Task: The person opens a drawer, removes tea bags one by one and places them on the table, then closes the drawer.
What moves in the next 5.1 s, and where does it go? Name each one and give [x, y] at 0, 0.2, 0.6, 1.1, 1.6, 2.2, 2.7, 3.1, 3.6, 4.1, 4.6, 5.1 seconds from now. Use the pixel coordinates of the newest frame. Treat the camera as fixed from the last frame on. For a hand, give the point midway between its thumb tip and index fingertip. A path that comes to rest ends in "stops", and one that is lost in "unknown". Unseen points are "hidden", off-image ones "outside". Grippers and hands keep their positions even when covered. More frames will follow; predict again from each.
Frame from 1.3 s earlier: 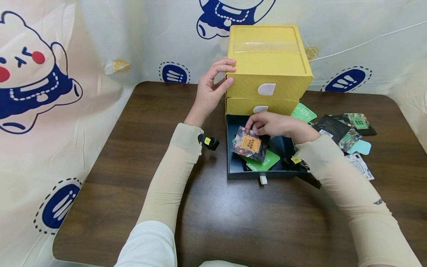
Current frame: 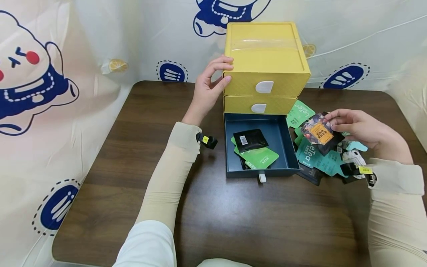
floral tea bag with orange label: [320, 133] [320, 134] [319, 139] [310, 144] stops
black tea bag with barcode: [250, 140] [250, 140] [250, 140] [250, 140] [250, 140] [250, 140] [248, 141] [249, 141] [250, 140] [251, 141] [252, 145] [259, 143]
right hand: [321, 123] [322, 126] [323, 128] [320, 121] [280, 114] [241, 127] [234, 135] [235, 138] [238, 138] [240, 132] [243, 131] [250, 127]

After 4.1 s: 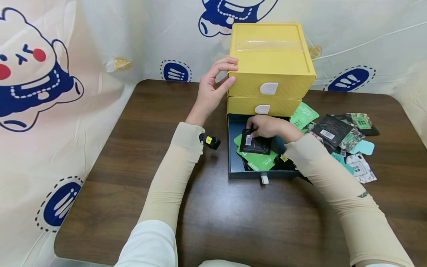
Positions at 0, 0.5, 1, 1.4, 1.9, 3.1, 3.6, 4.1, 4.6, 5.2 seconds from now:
black tea bag with barcode: [256, 142] [256, 146] [263, 144] [281, 135] [320, 126] [350, 134] stops
right hand: [243, 133] [246, 132] [254, 128] [279, 119] [325, 115] [363, 126] [337, 110] [279, 113] [249, 126] [244, 132]

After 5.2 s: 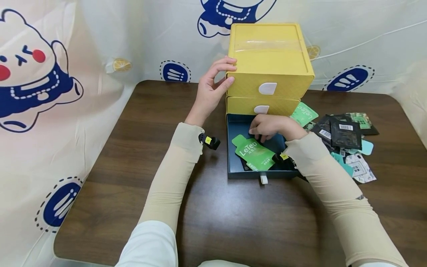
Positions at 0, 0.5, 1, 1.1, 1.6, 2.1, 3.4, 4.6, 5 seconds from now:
green LeTea pouch: [256, 153] [253, 153] [253, 153] [253, 152] [256, 148] [275, 143] [314, 122] [304, 125] [304, 125]
right hand: [244, 132] [240, 135] [241, 137] [241, 136] [245, 128] [267, 120] [314, 107] [310, 110] [282, 119]

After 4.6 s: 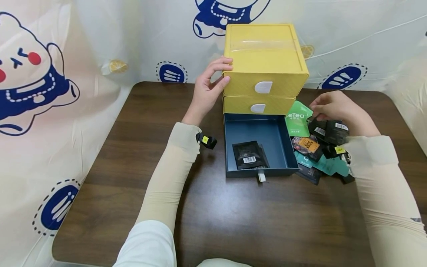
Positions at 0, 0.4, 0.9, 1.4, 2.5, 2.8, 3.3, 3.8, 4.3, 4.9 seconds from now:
black tea bag with barcode: [248, 154] [248, 154] [248, 154] [247, 156] [243, 154] [243, 153] [244, 151] [255, 143] [291, 127] [315, 122]
right hand: [305, 108] [278, 117] [244, 129] [235, 149] [230, 148] [233, 145] [238, 136] [252, 126] [293, 113] [325, 117]

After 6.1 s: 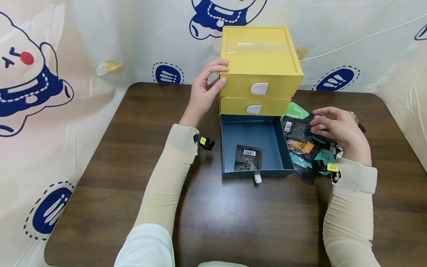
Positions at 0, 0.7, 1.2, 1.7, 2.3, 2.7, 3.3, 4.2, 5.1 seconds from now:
black tea bag with barcode: [248, 159] [248, 159] [248, 159] [245, 158] [249, 158] [252, 158] [253, 158] [284, 135] [319, 121]
right hand: [309, 114] [256, 120] [236, 133] [233, 145] [235, 153] [235, 149] [235, 148] [274, 115] [323, 105]

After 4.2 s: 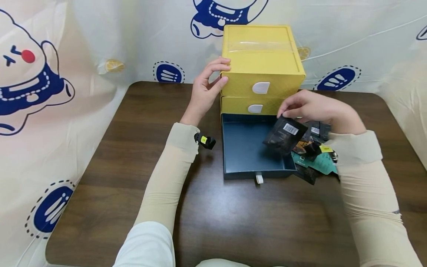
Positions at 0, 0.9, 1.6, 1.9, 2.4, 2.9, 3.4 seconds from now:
black tea bag with barcode: [286, 134] [321, 121] [318, 125] [313, 125] stops
right hand: [276, 115] [325, 105] [329, 111] [322, 113] [269, 157] [253, 182] unknown

